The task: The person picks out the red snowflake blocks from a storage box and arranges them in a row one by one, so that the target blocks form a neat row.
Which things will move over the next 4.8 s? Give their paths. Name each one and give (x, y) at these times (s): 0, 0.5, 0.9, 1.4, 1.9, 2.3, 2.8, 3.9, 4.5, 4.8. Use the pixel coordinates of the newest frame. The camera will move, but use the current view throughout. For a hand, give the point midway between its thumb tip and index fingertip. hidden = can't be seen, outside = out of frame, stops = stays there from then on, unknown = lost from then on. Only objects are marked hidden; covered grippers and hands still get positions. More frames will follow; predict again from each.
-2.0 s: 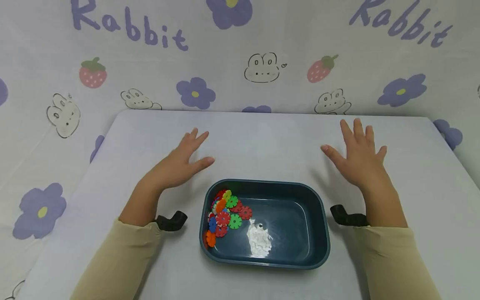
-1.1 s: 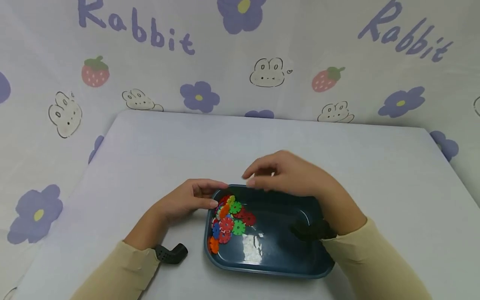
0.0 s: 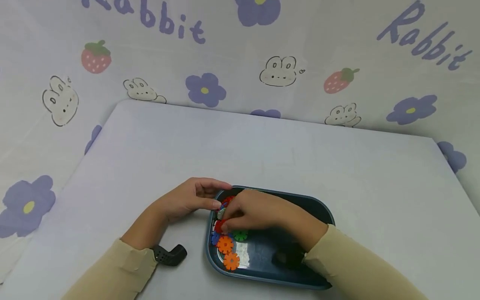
red snowflake block: (221, 226) (229, 216) (253, 186) (316, 145) (339, 139) (328, 153) (324, 159) stops
right hand: (228, 222) (233, 210) (254, 180) (314, 145) (333, 140) (323, 152) (320, 156) (323, 153) (299, 150) (251, 188)

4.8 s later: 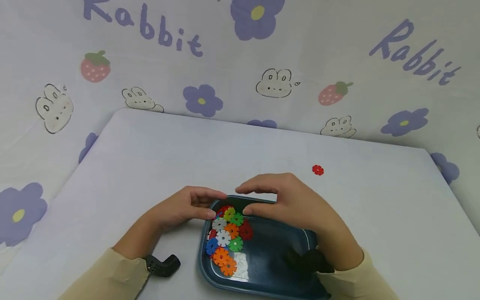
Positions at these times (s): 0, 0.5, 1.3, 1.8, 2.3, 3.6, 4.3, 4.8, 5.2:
red snowflake block: (211, 234) (211, 234) (212, 242) (225, 233) (235, 215) (320, 145) (339, 161) (331, 168) (330, 169)
right hand: (246, 197) (229, 221) (220, 235) (228, 229) (234, 210) (313, 148) (331, 159) (324, 166) (324, 167)

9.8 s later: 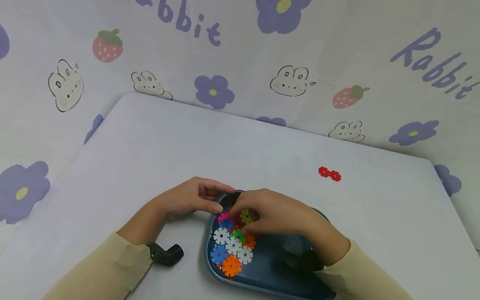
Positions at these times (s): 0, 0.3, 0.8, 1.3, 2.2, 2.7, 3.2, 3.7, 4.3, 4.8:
red snowflake block: hidden hidden hidden hidden (241, 225) (255, 209) (291, 189) (348, 152) (354, 169) (348, 175)
right hand: (239, 219) (240, 223) (239, 229) (242, 227) (244, 220) (258, 205) (292, 189) (341, 153) (346, 167) (341, 172)

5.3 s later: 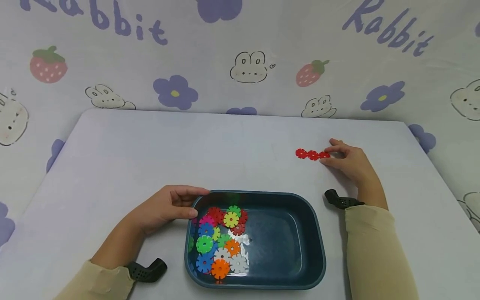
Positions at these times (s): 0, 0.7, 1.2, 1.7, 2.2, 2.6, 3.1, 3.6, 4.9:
red snowflake block: (216, 215) (216, 215) (216, 215) (216, 215) (216, 215) (216, 215) (214, 219) (214, 222) (244, 182)
right hand: (319, 153) (318, 153) (320, 144) (320, 123) (240, 182) (220, 215) (215, 216) (213, 219) (242, 181)

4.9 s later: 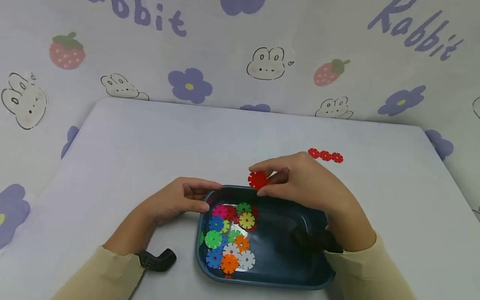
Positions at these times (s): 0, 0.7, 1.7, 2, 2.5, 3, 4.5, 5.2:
red snowflake block: (258, 180) (334, 131) (300, 154) stops
right hand: (258, 179) (326, 132) (300, 153) (301, 152) (302, 150) (303, 151) (266, 173) (230, 211)

